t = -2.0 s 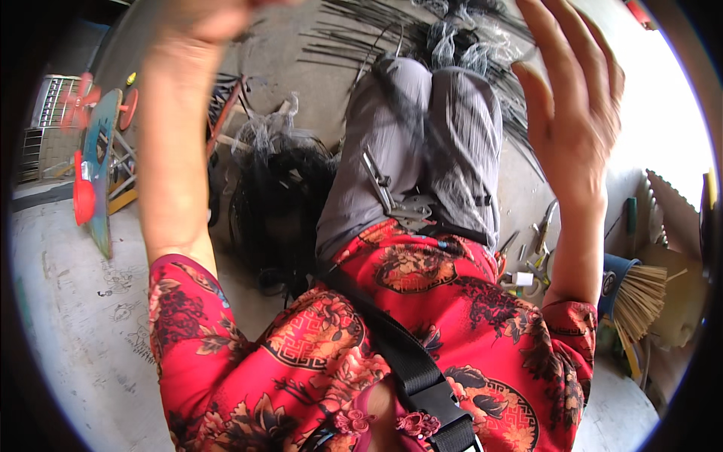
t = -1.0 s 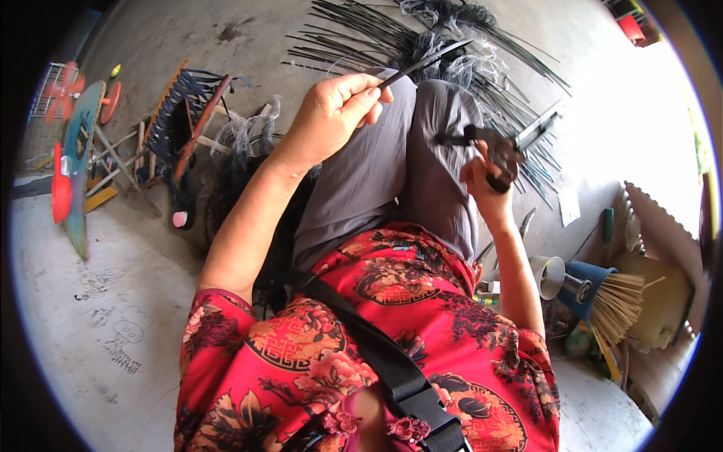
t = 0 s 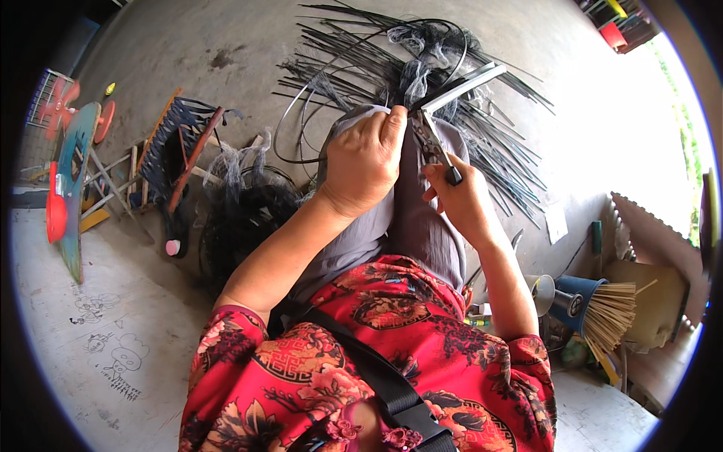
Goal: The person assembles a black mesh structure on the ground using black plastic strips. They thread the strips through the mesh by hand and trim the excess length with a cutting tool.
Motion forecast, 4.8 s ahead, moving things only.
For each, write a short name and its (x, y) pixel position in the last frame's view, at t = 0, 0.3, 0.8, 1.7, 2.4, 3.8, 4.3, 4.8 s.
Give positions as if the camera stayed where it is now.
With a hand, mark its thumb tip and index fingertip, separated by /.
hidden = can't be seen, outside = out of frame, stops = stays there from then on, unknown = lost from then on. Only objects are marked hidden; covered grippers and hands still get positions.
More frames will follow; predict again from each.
metal clinching pliers with black handles: (427, 124) (409, 121) (369, 111) (400, 128) (413, 73) (414, 143) (398, 132) (399, 116)
black plastic strips with mesh: (367, 90) (352, 80) (318, 94) (329, 91) (329, 144) (363, 116) (338, 114) (349, 100)
left hand: (378, 133)/(387, 107) (366, 132)/(374, 107) (338, 119)/(337, 108) (300, 93)/(308, 94) (315, 106)/(318, 71) (385, 151)/(382, 132) (370, 138)/(370, 125) (363, 119)/(362, 108)
right hand: (416, 165)/(418, 159) (407, 156)/(414, 146) (375, 143)/(393, 153) (374, 160)/(359, 146) (395, 109)/(389, 103) (415, 182)/(429, 194) (396, 170)/(408, 167) (396, 163)/(415, 170)

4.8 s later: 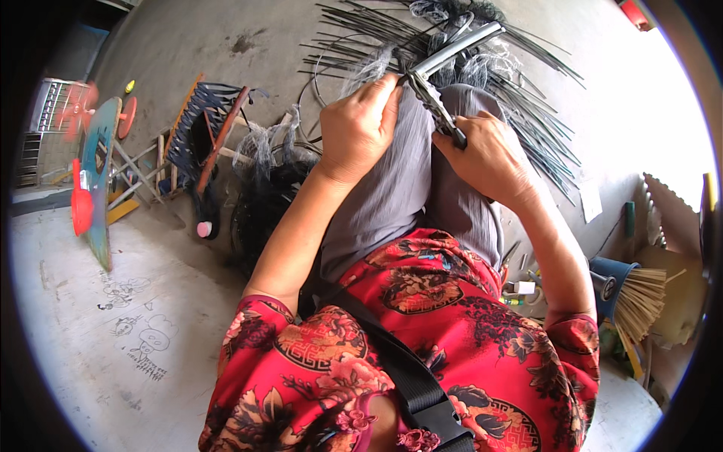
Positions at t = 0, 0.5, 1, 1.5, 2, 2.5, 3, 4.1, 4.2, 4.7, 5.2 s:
metal clinching pliers with black handles: (423, 88) (440, 184) (404, 252) (577, 151) (569, 131) (544, 154) (531, 186) (557, 188) (556, 191) (550, 181) (554, 180)
black plastic strips with mesh: (367, 73) (374, 59) (346, 45) (359, 81) (346, 73) (245, 248) (256, 229) hidden hidden hidden hidden
left hand: (384, 93)/(382, 80) (343, 73)/(343, 63) (310, 58)/(309, 48) (368, 127)/(356, 94) (345, 99)/(347, 95) (232, 282)/(236, 280) (240, 250)/(223, 247) (191, 129)/(180, 135) (191, 130)/(177, 132) (197, 136)/(173, 132) (198, 138)/(172, 121)
right hand: (424, 139)/(446, 147) (435, 239)/(423, 212) (440, 258)/(427, 243) (547, 159)/(534, 167) (527, 144)/(514, 158) (525, 202)/(510, 215) (503, 256)/(490, 260) (507, 201)/(489, 231) (508, 204)/(492, 235) (506, 194)/(493, 228) (503, 208)/(492, 223)

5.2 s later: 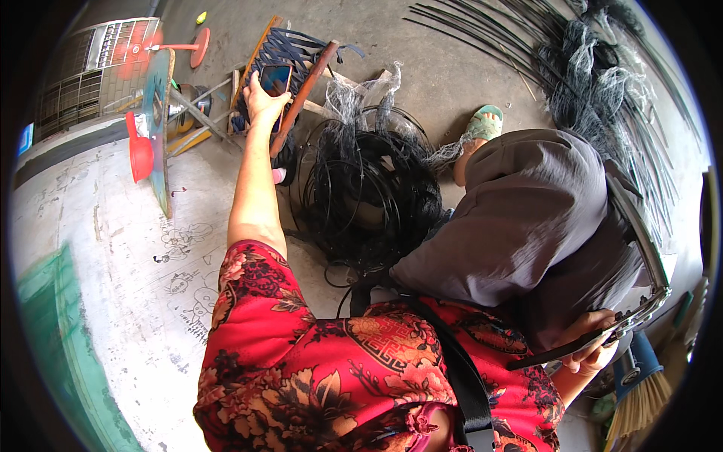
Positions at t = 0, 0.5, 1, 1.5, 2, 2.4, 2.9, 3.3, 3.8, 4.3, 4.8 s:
metal clinching pliers with black handles: (635, 315) (632, 319) (619, 315) (567, 249) (489, 325) (504, 291) stops
black plastic strips with mesh: hidden hidden hidden hidden hidden hidden (616, 158) (609, 172) (578, 167) (629, 111) (627, 150)
left hand: (278, 94)/(245, 72) (277, 94)/(249, 69) (279, 91)/(254, 69) (542, 330)/(560, 297) (519, 320)/(534, 294) (617, 232)/(632, 215) (650, 176)/(640, 161) (646, 168)/(639, 153) (647, 165)/(645, 154) (629, 177)/(635, 173) (536, 55)/(555, 34)
right hand: (583, 346)/(569, 346) (583, 349)/(564, 357) (582, 331)/(571, 340) (549, 344)/(546, 328) (563, 394)/(567, 385) (606, 346)/(608, 330) (612, 152)/(615, 145) (602, 177)/(604, 161) (574, 166)/(576, 164) (638, 145)/(638, 145) (648, 255)/(647, 249)

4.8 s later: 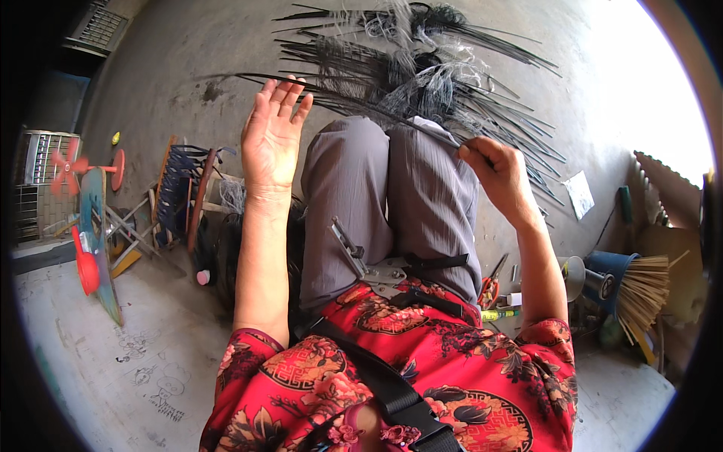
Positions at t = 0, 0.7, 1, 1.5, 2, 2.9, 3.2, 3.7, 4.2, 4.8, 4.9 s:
metal clinching pliers with black handles: (384, 277) (384, 277) (384, 277) (384, 277) (384, 277) (382, 265) (387, 259) (442, 163) (422, 170) (427, 153) (427, 152)
black plastic strips with mesh: (367, 104) (370, 180) (378, 188) (381, 196) (377, 210) (277, 146) (325, 128) (359, 133) (382, 163) (353, 132) (352, 129)
left hand: (253, 101)/(270, 82) (243, 174)/(255, 170) (189, 152)/(193, 140) (349, 149)/(357, 129) (319, 150)/(353, 127) (187, 111)/(208, 104) (292, 124)/(308, 127) (329, 155)/(345, 157) (368, 189)/(382, 176) (376, 176)/(380, 152) (375, 175)/(380, 151)
right hand: (450, 151)/(454, 150) (546, 165)/(531, 154) (617, 167)/(634, 158) (476, 137)/(459, 110) (455, 129)/(413, 101) (404, 284)/(399, 275) (394, 286)/(382, 263) (408, 222)/(401, 203) (411, 220)/(412, 195) (422, 209)/(420, 199) (422, 208)/(420, 199)

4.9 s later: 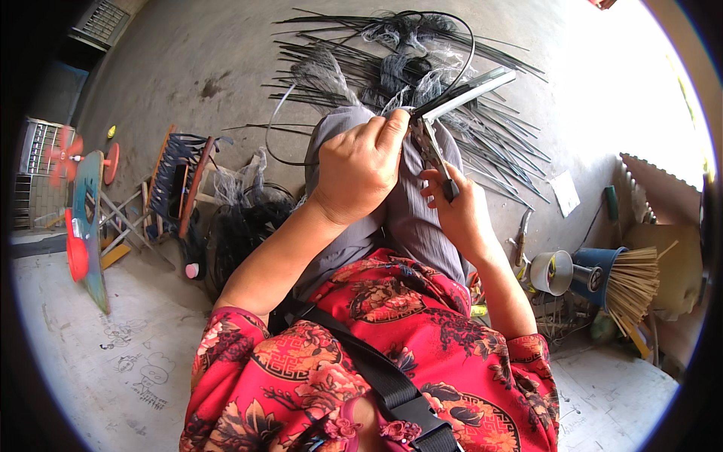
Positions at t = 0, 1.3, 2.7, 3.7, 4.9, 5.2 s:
metal clinching pliers with black handles: (425, 131) (406, 99) (379, 253) stops
black plastic strips with mesh: (367, 88) (351, 67) (432, 142) (463, 182) (404, 71) (387, 69)
red-handled scissors: (481, 277) (481, 277) (481, 277) (481, 277) (461, 176) (426, 175)
left hand: (384, 134)/(391, 109) (327, 77)/(328, 77) (409, 175)/(426, 154) (442, 192)/(446, 187) (382, 101)/(398, 106) (363, 102)/(382, 103)
right hand: (422, 178)/(420, 171) (397, 155)/(397, 134) (431, 163)/(426, 168) (458, 185)/(451, 186) (483, 193)/(412, 178) (444, 189)/(389, 188)

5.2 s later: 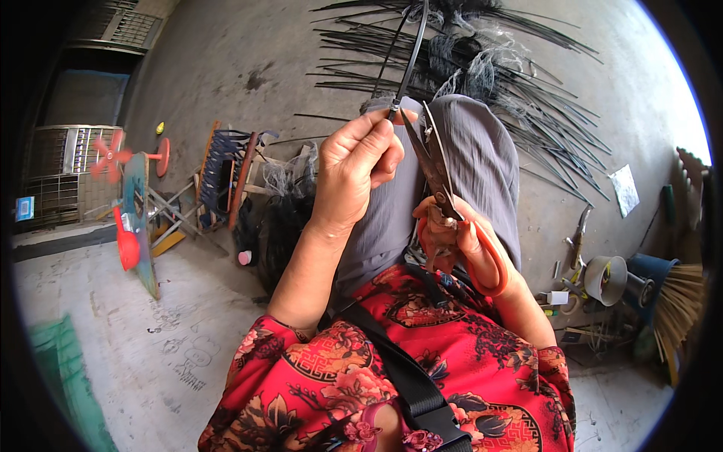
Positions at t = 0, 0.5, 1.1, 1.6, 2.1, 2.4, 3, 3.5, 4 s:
black plastic strips with mesh: (401, 77) (406, 79) (413, 74) (373, 43) (382, 34) (399, 44) (419, 43) (440, 87) (454, 86)
red-handled scissors: (444, 203) (448, 207) (458, 197) (425, 160) (437, 171) (441, 159) (469, 131) (549, 121) (485, 201)
left hand: (375, 120)/(401, 116) (378, 124)/(401, 121) (374, 121)/(399, 122) (353, 86)/(376, 81) (357, 81)/(377, 82) (365, 88)/(387, 87) (384, 78)/(401, 91) (411, 112)/(425, 116) (428, 121)/(436, 113)
right hand: (459, 224)/(410, 211) (458, 218)/(415, 216) (491, 190)/(413, 223) (393, 178)/(418, 139) (465, 156)/(390, 176) (415, 176)/(435, 136) (465, 154)/(475, 114) (514, 138)/(534, 107) (458, 204)/(457, 192)

